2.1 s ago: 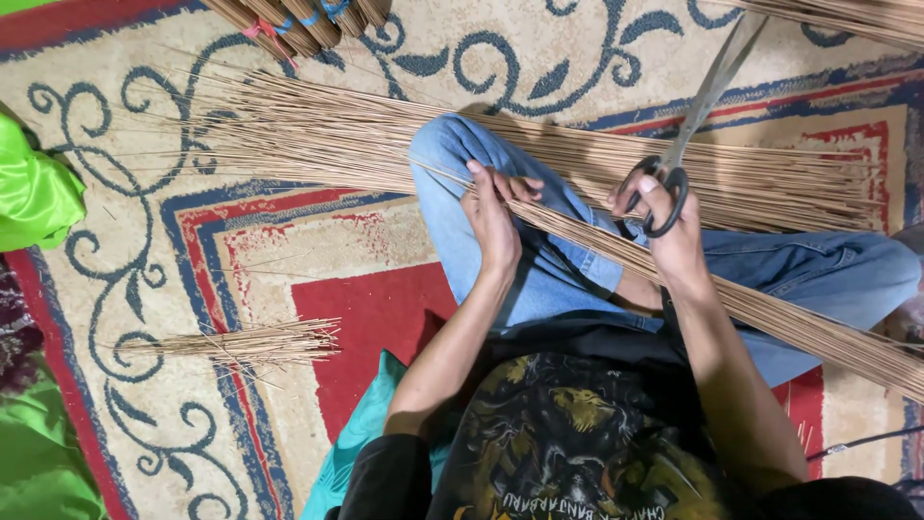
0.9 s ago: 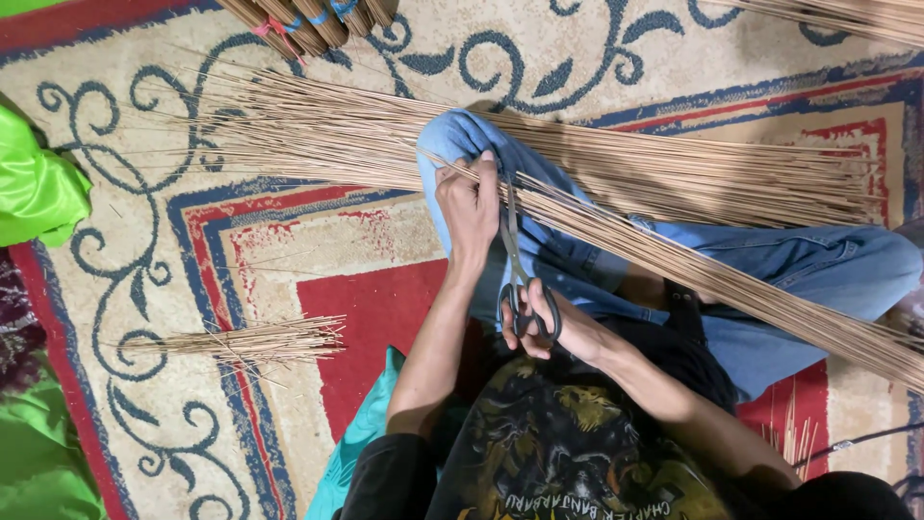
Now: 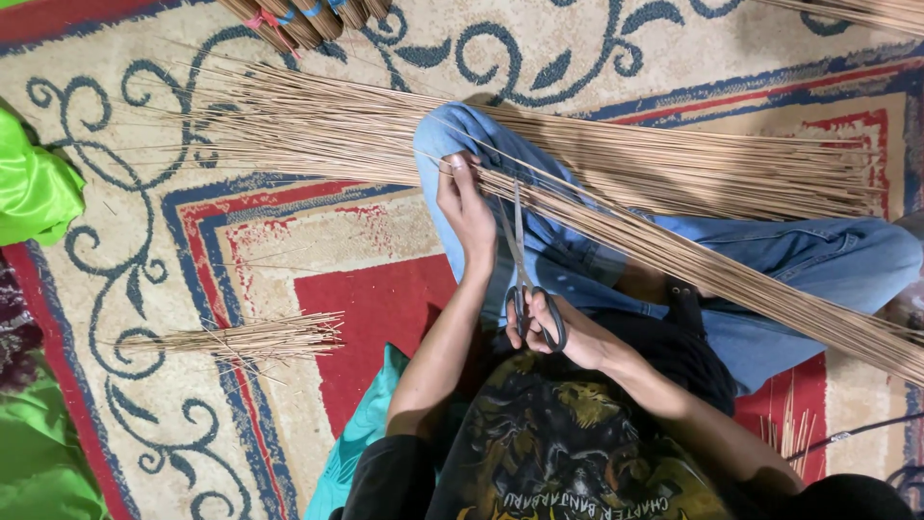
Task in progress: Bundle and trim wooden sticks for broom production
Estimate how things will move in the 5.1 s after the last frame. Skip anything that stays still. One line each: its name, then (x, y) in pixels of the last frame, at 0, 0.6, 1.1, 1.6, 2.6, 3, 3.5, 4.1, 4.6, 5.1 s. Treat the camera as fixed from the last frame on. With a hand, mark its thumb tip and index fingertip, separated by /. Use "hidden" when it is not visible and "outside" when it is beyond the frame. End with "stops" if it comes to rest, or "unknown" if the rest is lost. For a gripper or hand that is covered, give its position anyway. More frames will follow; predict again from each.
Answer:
black-handled scissors: (521, 272) (553, 331) (658, 202) (693, 127) (680, 106) stops
long bundle of thin sticks: (693, 267) (699, 267) (750, 264) (772, 239) (810, 245) (818, 242) (767, 222) (651, 222) (675, 135) (713, 94)
left hand: (452, 158)/(477, 162) (466, 219)/(454, 155) (492, 210)/(511, 156) (492, 174)/(530, 205) (495, 161)/(522, 189) (429, 195)/(373, 201) (574, 207)/(563, 203) (604, 247)/(603, 241) (605, 171)/(593, 164) (620, 131)/(624, 121)
right hand: (533, 291)/(510, 328) (558, 360)/(561, 375) (663, 230)/(630, 253) (697, 152)/(714, 147) (676, 279)/(677, 266) (668, 251)/(666, 243) (686, 248)/(706, 251) (645, 259)/(649, 257) (672, 179)/(680, 170) (723, 153)/(719, 137)

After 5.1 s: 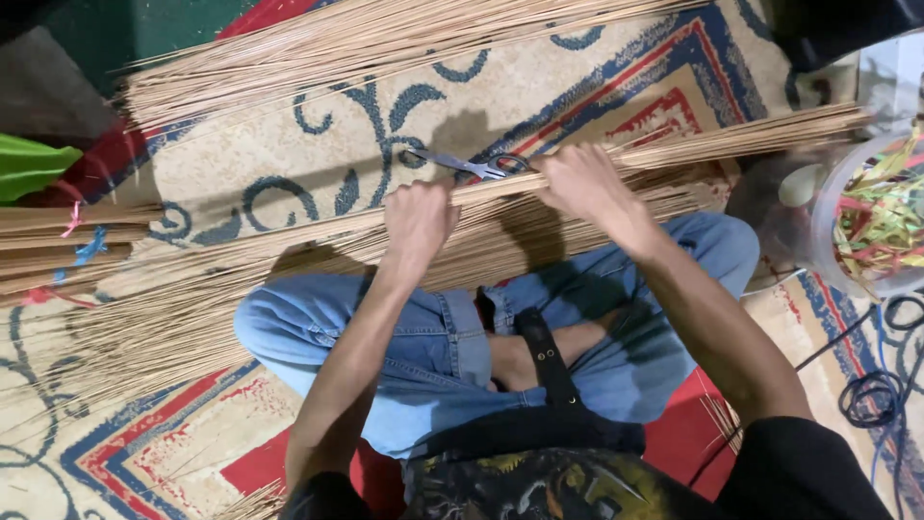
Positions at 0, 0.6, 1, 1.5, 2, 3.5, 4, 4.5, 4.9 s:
black-handled scissors: (479, 169) (479, 169) (479, 169) (489, 177) (563, 212) (293, 263) (305, 272) (308, 270) (286, 259)
long bundle of thin sticks: (484, 192) (510, 146) (496, 131) (498, 130) (485, 147) (360, 175) stops
left hand: (445, 215)/(444, 203) (439, 186)/(438, 172) (418, 167)/(405, 155) (417, 178)/(403, 153) (423, 184)/(391, 148) (243, 236)/(236, 225) (253, 235)/(250, 232) (241, 226)/(237, 223) (251, 230)/(251, 229)
right hand: (549, 195)/(541, 178) (516, 169)/(522, 155) (498, 152)/(518, 133) (516, 201)/(512, 173) (588, 242)/(577, 230) (303, 265)/(330, 287) (314, 273)/(341, 294) (316, 269)/(346, 291) (295, 262)/(318, 287)

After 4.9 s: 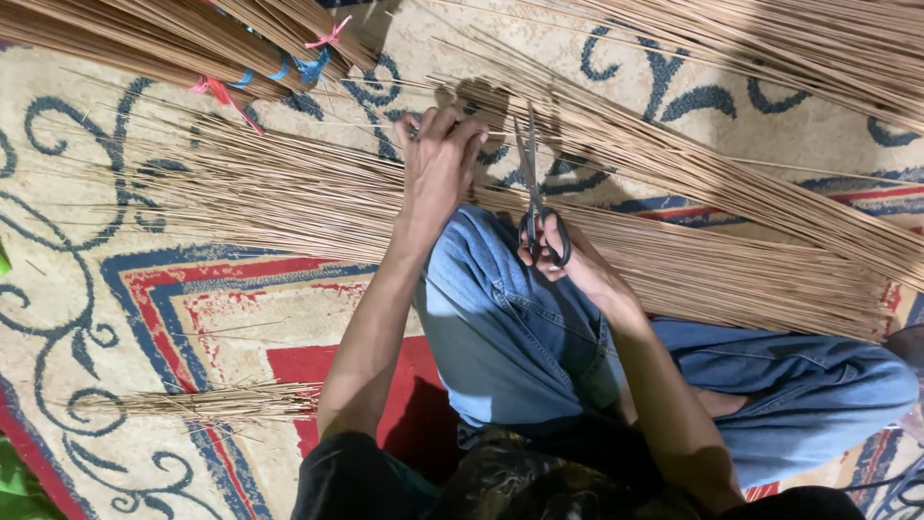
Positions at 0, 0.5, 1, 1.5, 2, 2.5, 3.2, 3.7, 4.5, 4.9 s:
black-handled scissors: (536, 202) (521, 190) (512, 184) (513, 184) (510, 186) (508, 183) (509, 180) (509, 185) (587, 196) (580, 187)
long bundle of thin sticks: (693, 169) (693, 169) (693, 169) (693, 169) (693, 169) (693, 169) (693, 169) (693, 169) (779, 176) (762, 171)
single thin stick: (494, 133) (493, 133) (495, 135) (494, 132) (492, 134) (488, 135) (488, 140) (410, 135) hidden hidden
left hand: (483, 141)/(483, 139) (481, 138)/(484, 141) (491, 140)/(490, 143) (490, 137)/(490, 140) (487, 139)/(486, 144) (483, 138)/(484, 143) (489, 144)/(486, 150) (479, 126)/(482, 128) (508, 77)/(541, 62) (514, 82)/(540, 72)
right hand: (546, 211)/(532, 242) (534, 197)/(522, 235) (516, 192)/(502, 221) (512, 195)/(504, 217) (512, 200)/(504, 219) (513, 193)/(501, 221) (513, 180)/(497, 227) (504, 191)/(496, 234) (596, 227)/(627, 197) (700, 158)/(691, 132)

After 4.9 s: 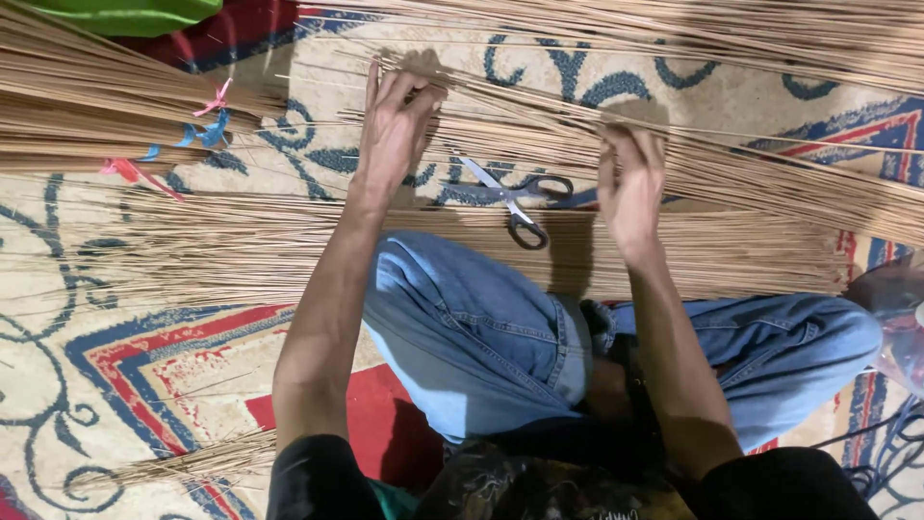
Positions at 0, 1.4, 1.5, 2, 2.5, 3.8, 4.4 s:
long bundle of thin sticks: (671, 156) (697, 179) (707, 177) (705, 175) (705, 179) (694, 164) (655, 165)
left hand: (422, 106)/(444, 92) (459, 123)/(462, 115) (463, 124)/(466, 115) (467, 128)/(467, 120) (549, 184)/(574, 122) (575, 166)/(590, 140) (564, 157)/(550, 153)
right hand: (616, 150)/(601, 127) (614, 180)/(625, 145) (607, 191)/(639, 117) (614, 179)/(622, 147) (621, 197)/(628, 146) (645, 164)/(646, 150) (663, 184)/(672, 168)

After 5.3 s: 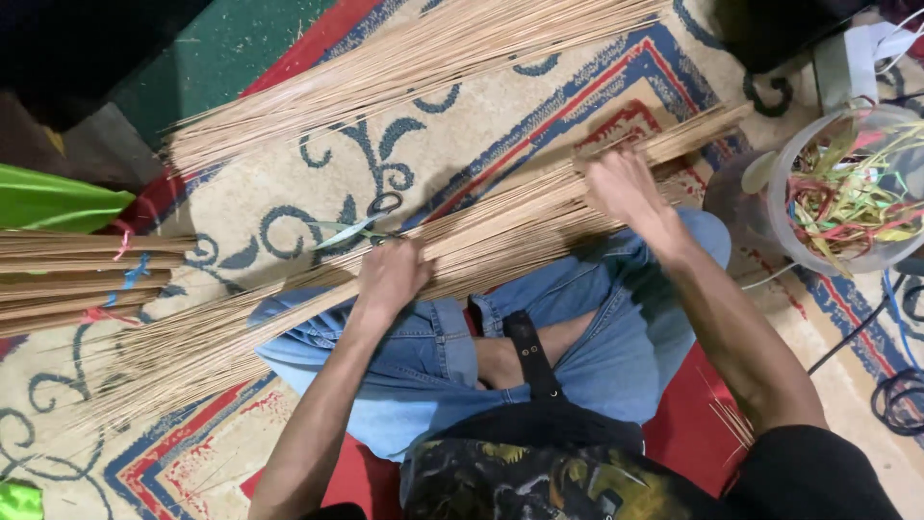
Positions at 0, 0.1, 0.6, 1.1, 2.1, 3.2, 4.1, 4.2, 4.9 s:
long bundle of thin sticks: (455, 241) (443, 254) (395, 307) (362, 324) (354, 337) (360, 334) (368, 333) stops
left hand: (427, 267)/(421, 259) (438, 278)/(430, 265) (480, 284)/(473, 273) (480, 293)/(474, 283) (525, 301)/(514, 293) (523, 306)/(520, 286) (549, 283)/(526, 298) stops
right hand: (584, 202)/(597, 188) (568, 215)/(584, 201) (526, 263)/(520, 243) (569, 247)/(568, 198) (628, 242)/(586, 195) (583, 285)/(574, 278) (584, 293)/(588, 283) (566, 301)/(569, 293) (568, 303)/(569, 297)

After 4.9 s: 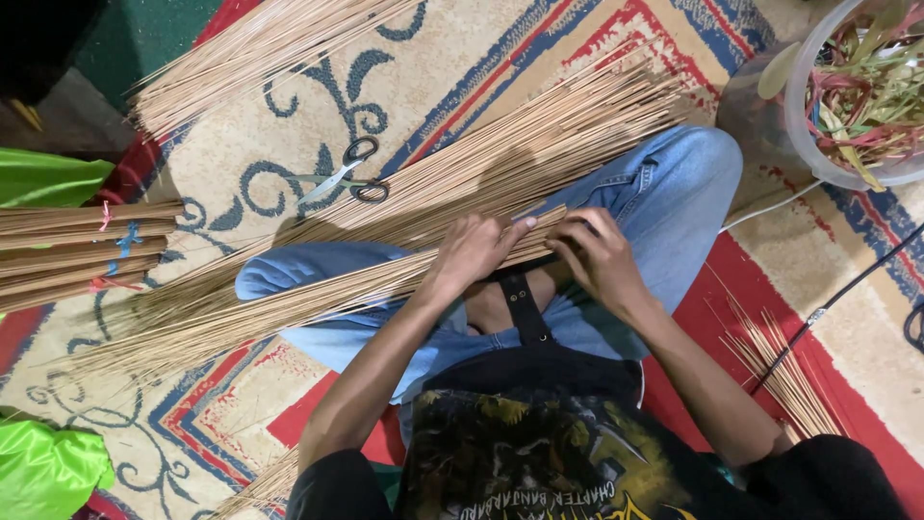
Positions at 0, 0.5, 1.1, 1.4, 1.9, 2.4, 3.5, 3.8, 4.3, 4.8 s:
long bundle of thin sticks: (339, 292) (337, 295) (351, 283) (346, 286) (356, 298) (386, 327) (378, 315) (377, 309) (377, 309) (382, 317)
left hand: (525, 221)/(511, 239) (540, 276)/(511, 243) (507, 264)/(504, 237) (512, 260)/(511, 226) (550, 268)/(527, 259) (592, 309)/(561, 299) (599, 284)/(595, 258) (572, 277)/(574, 249) (564, 291)/(549, 270) (559, 301)/(542, 282)
right hand: (551, 241)/(551, 234) (581, 225)/(589, 221) (565, 228)/(547, 214) (582, 200)/(564, 205) (635, 202)/(591, 144) (734, 257)/(668, 169) (696, 244)/(678, 172) (602, 242)/(599, 234) (614, 245)/(603, 253) (614, 257)/(619, 238)

